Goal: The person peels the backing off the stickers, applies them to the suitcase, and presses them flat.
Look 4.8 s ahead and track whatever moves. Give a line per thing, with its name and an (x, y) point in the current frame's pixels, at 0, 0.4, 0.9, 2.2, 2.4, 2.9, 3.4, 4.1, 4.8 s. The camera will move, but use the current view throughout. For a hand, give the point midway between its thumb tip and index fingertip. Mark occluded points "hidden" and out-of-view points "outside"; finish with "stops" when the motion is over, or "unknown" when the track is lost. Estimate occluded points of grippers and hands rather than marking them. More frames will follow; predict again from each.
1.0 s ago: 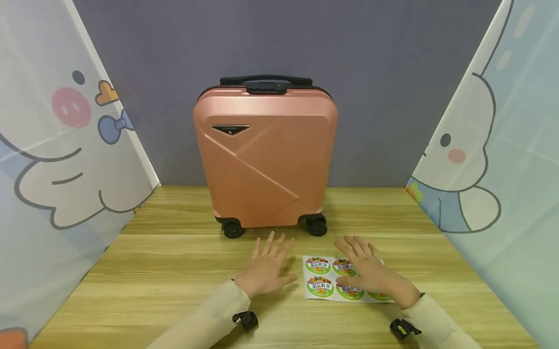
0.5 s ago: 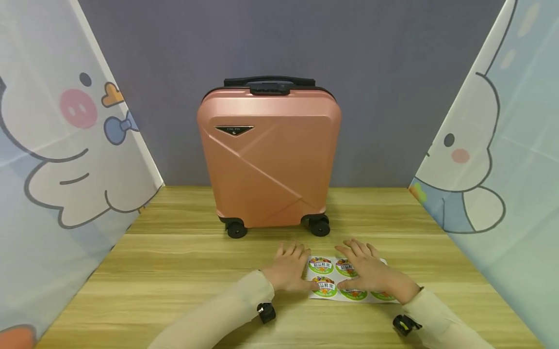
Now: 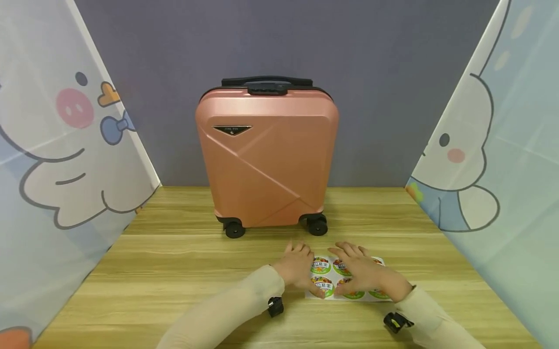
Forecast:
white sticker backing sheet: (348, 278) (349, 278) (348, 275) (347, 267) (346, 270) (347, 266) (344, 260) stops
round colorful fruit sticker: (320, 266) (321, 264) (321, 257) stops
left hand: (321, 280) (320, 279) (319, 274) (314, 258) (313, 256) (317, 255) stops
right hand: (332, 274) (328, 268) (329, 258) (328, 254) (326, 254) (321, 253) stops

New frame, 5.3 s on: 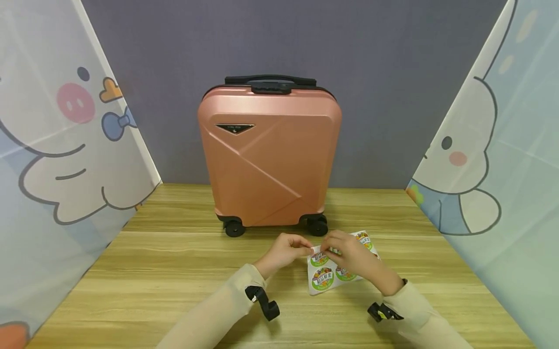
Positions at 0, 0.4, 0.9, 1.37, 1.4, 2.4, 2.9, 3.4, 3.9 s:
round colorful fruit sticker: (320, 258) (322, 257) (323, 256) (326, 257) (325, 256) (328, 248) (329, 240) (323, 238) (320, 238)
round colorful fruit sticker: hidden hidden hidden (347, 258) (346, 257) (341, 251) (337, 253) stops
left hand: (314, 255) (313, 254) (312, 253) (312, 253) (312, 253) (306, 249) (301, 247) (307, 238) (308, 240)
right hand: (323, 257) (325, 256) (325, 253) (327, 252) (327, 252) (330, 241) (332, 233) (327, 230) (323, 229)

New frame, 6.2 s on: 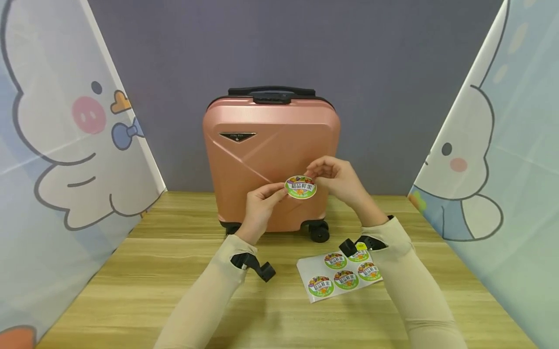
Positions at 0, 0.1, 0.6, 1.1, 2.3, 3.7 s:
round colorful fruit sticker: (300, 187) (299, 185) (298, 173) (296, 161) (294, 138) (293, 132)
left hand: (286, 188) (285, 186) (284, 173) (280, 164) (278, 147) (272, 143)
right hand: (310, 175) (311, 173) (311, 159) (310, 144) (310, 124) (309, 116)

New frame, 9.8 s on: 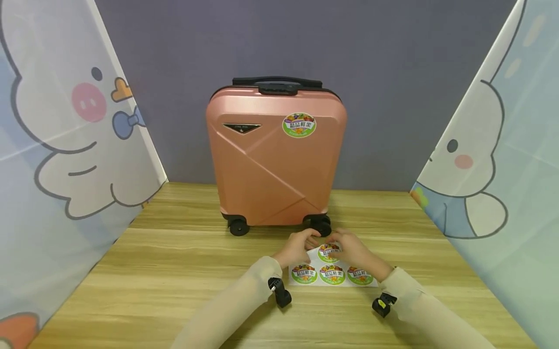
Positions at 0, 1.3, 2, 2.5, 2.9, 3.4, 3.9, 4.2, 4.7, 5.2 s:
round colorful fruit sticker: (330, 253) (328, 249) (329, 251) (328, 251) (330, 250) (331, 248) (330, 247) (329, 246) (330, 245) (327, 241)
left hand: (317, 254) (315, 245) (315, 248) (315, 249) (314, 248) (311, 248) (310, 247) (310, 246) (309, 247) (313, 243)
right hand: (328, 255) (327, 249) (328, 248) (329, 247) (331, 246) (334, 244) (333, 242) (332, 241) (332, 239) (330, 236)

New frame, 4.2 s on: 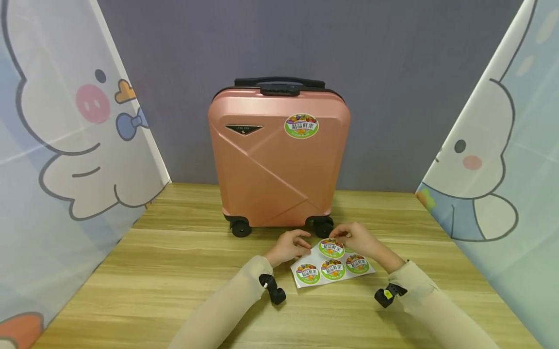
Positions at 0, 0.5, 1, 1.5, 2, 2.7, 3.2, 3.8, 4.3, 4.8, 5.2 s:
round colorful fruit sticker: (332, 248) (332, 247) (329, 244) (326, 240) (323, 238) (319, 231) (319, 217) (319, 203) (318, 193) (312, 182) (303, 176)
left hand: (312, 248) (311, 249) (316, 245) (315, 246) (313, 242) (307, 234) (307, 220) (307, 206) (306, 198) (299, 190) (288, 181)
right hand: (335, 243) (335, 242) (333, 238) (333, 232) (333, 227) (332, 218) (332, 203) (334, 188) (334, 176) (327, 165) (318, 158)

